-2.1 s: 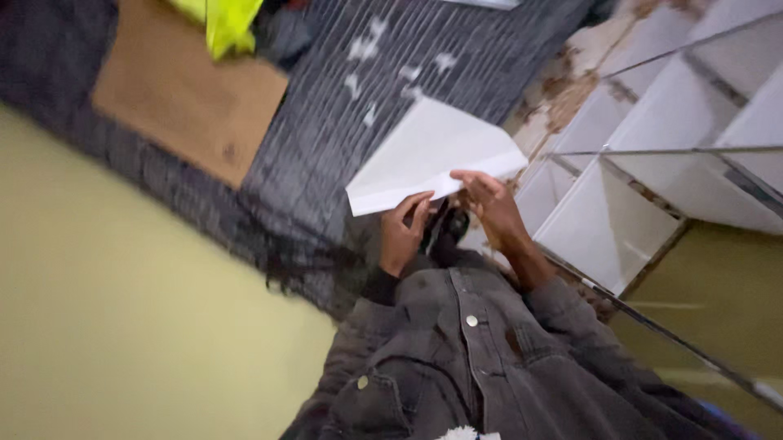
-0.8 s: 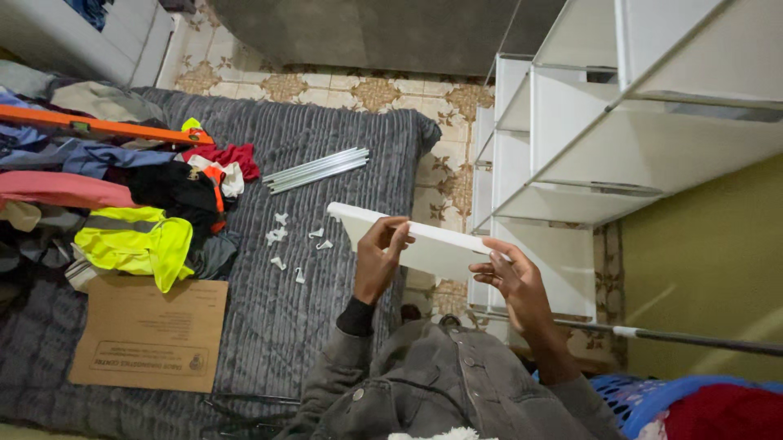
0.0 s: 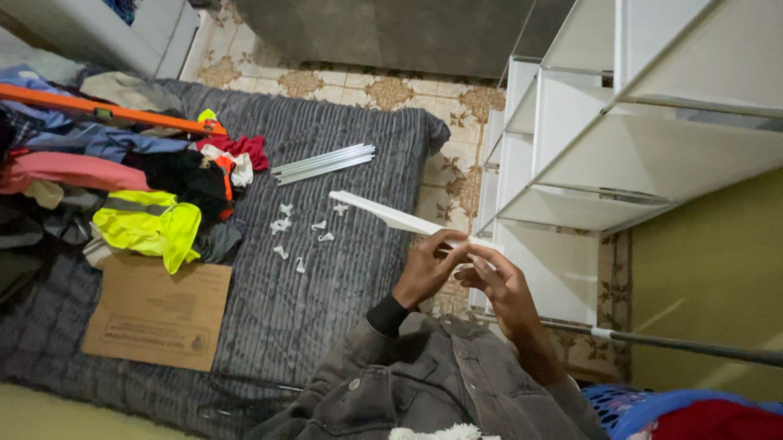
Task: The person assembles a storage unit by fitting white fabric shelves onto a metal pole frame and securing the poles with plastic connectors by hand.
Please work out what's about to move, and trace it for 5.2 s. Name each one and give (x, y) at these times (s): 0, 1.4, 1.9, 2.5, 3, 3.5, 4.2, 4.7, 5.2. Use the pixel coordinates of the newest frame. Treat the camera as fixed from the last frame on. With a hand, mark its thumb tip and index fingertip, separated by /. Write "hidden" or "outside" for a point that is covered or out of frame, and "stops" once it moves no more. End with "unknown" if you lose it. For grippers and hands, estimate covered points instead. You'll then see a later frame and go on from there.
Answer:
white fabric shelf panel: (410, 224) (423, 225) (383, 199) (371, 177) (417, 117) (451, 2) outside outside outside
left hand: (466, 248)/(464, 237) (431, 237)/(393, 203) (406, 229)/(412, 232) (394, 191)/(398, 198) (447, 123)/(450, 132) (472, 17)/(475, 29) outside outside outside
right hand: (480, 261)/(466, 249) (469, 267)/(455, 258) (427, 245)/(415, 241) (411, 207)/(403, 208) (475, 148)/(462, 153) (523, 74)/(495, 77) outside outside outside

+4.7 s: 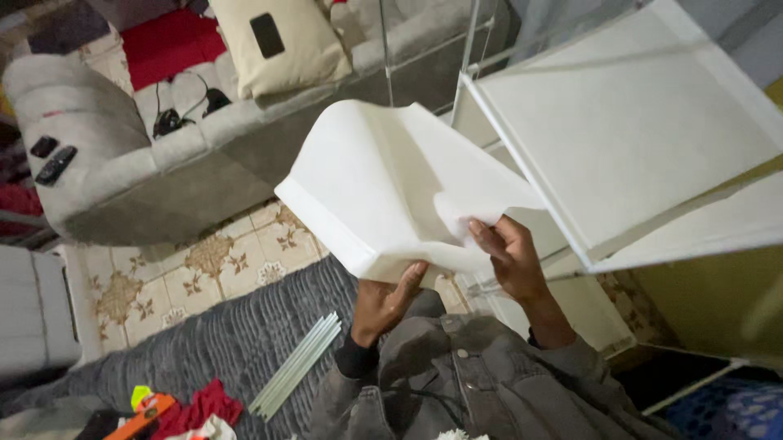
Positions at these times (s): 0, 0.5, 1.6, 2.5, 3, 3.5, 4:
white fabric shelf panel: (394, 186) (415, 19) outside outside outside outside outside
left hand: (420, 267)/(422, 257) (419, 102)/(420, 99) outside outside outside outside outside
right hand: (476, 226)/(466, 220) (491, 50)/(483, 50) outside outside outside outside outside

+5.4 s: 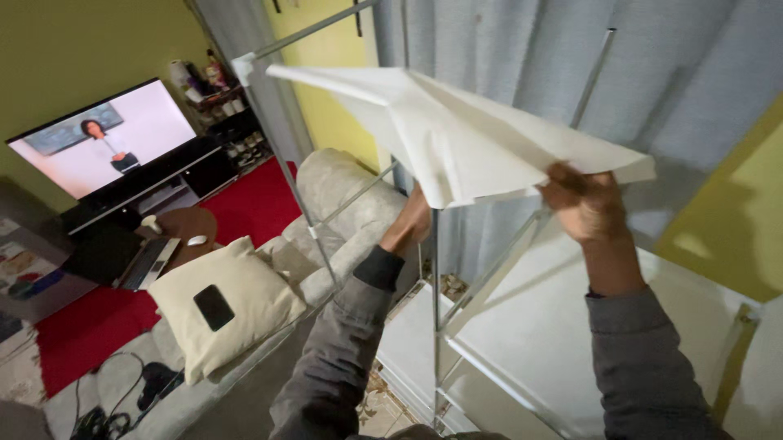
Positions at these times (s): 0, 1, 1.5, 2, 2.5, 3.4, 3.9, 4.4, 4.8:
white fabric shelf panel: (465, 134) (479, 112) (462, 85) (460, 105) (474, 163) (494, 225) (440, 270) (452, 415) (452, 415)
left hand: (443, 182)/(452, 176) (497, 153)/(497, 145) (573, 112)/(574, 101) (560, 122)/(558, 112) (527, 153)/(525, 143) (505, 207)/(516, 191) (577, 291)/(562, 256) outside outside
right hand: (558, 170)/(560, 153) (543, 170)/(535, 171) (548, 157)/(532, 151) (639, 153)/(606, 161) (641, 158)/(614, 149) (605, 168)/(587, 177) (690, 243)/(672, 286) outside outside

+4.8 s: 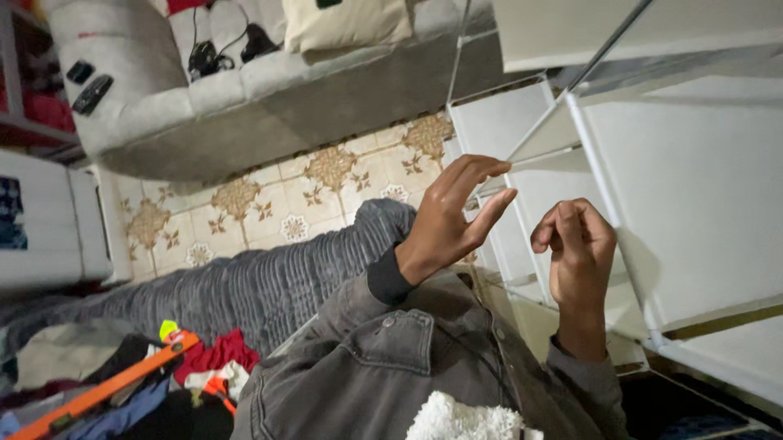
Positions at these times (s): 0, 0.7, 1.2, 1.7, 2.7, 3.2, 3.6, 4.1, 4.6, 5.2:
left hand: (511, 196)/(506, 168) (489, 290)/(491, 274) (511, 382)/(509, 362) outside outside outside outside outside outside outside
right hand: (566, 207)/(552, 227) (537, 310)/(519, 323) (544, 386)/(530, 390) outside outside outside outside outside outside outside

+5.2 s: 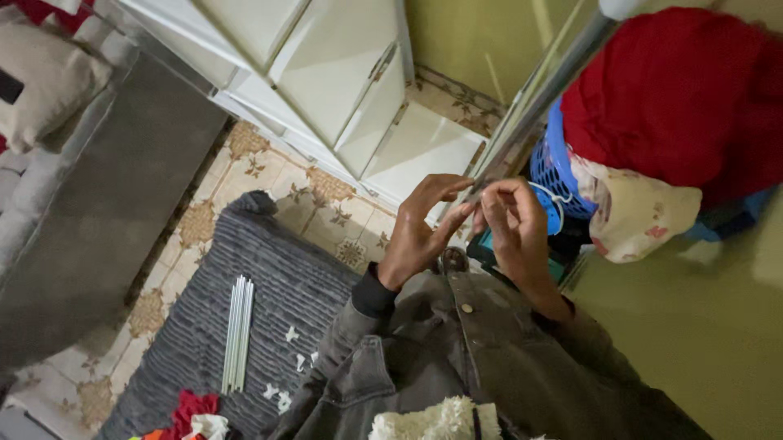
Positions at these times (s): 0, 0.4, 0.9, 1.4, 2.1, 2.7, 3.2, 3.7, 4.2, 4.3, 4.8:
left hand: (469, 208)/(469, 177) (463, 201)/(470, 177) (426, 215)/(426, 190) (409, 225)/(398, 206) (466, 279)/(424, 274) (506, 201)/(494, 194) (499, 206)/(492, 201) (493, 197)/(487, 194) (495, 195)/(490, 192) (494, 187)/(490, 188) (568, 144)/(558, 106)
right hand: (488, 196)/(483, 195) (471, 195)/(470, 177) (435, 202)/(426, 184) (412, 225)/(398, 198) (463, 199)/(454, 186) (516, 165)/(507, 162) (518, 161)/(511, 160) (542, 175)/(530, 173) (535, 192)/(526, 189) (540, 188)/(530, 184) (550, 111)/(533, 118)

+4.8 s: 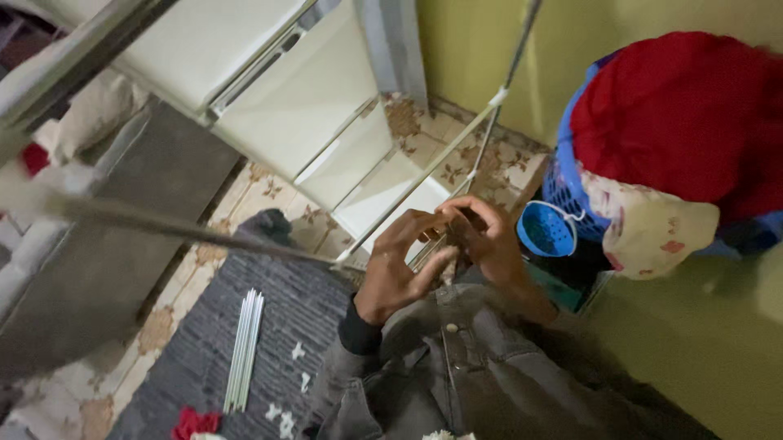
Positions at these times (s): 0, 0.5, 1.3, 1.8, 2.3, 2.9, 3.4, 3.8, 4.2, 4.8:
left hand: (451, 252)/(444, 216) (554, 58)/outside outside outside outside outside outside outside outside outside
right hand: (452, 211)/(443, 213) outside/(553, 12) outside outside outside outside outside outside outside outside

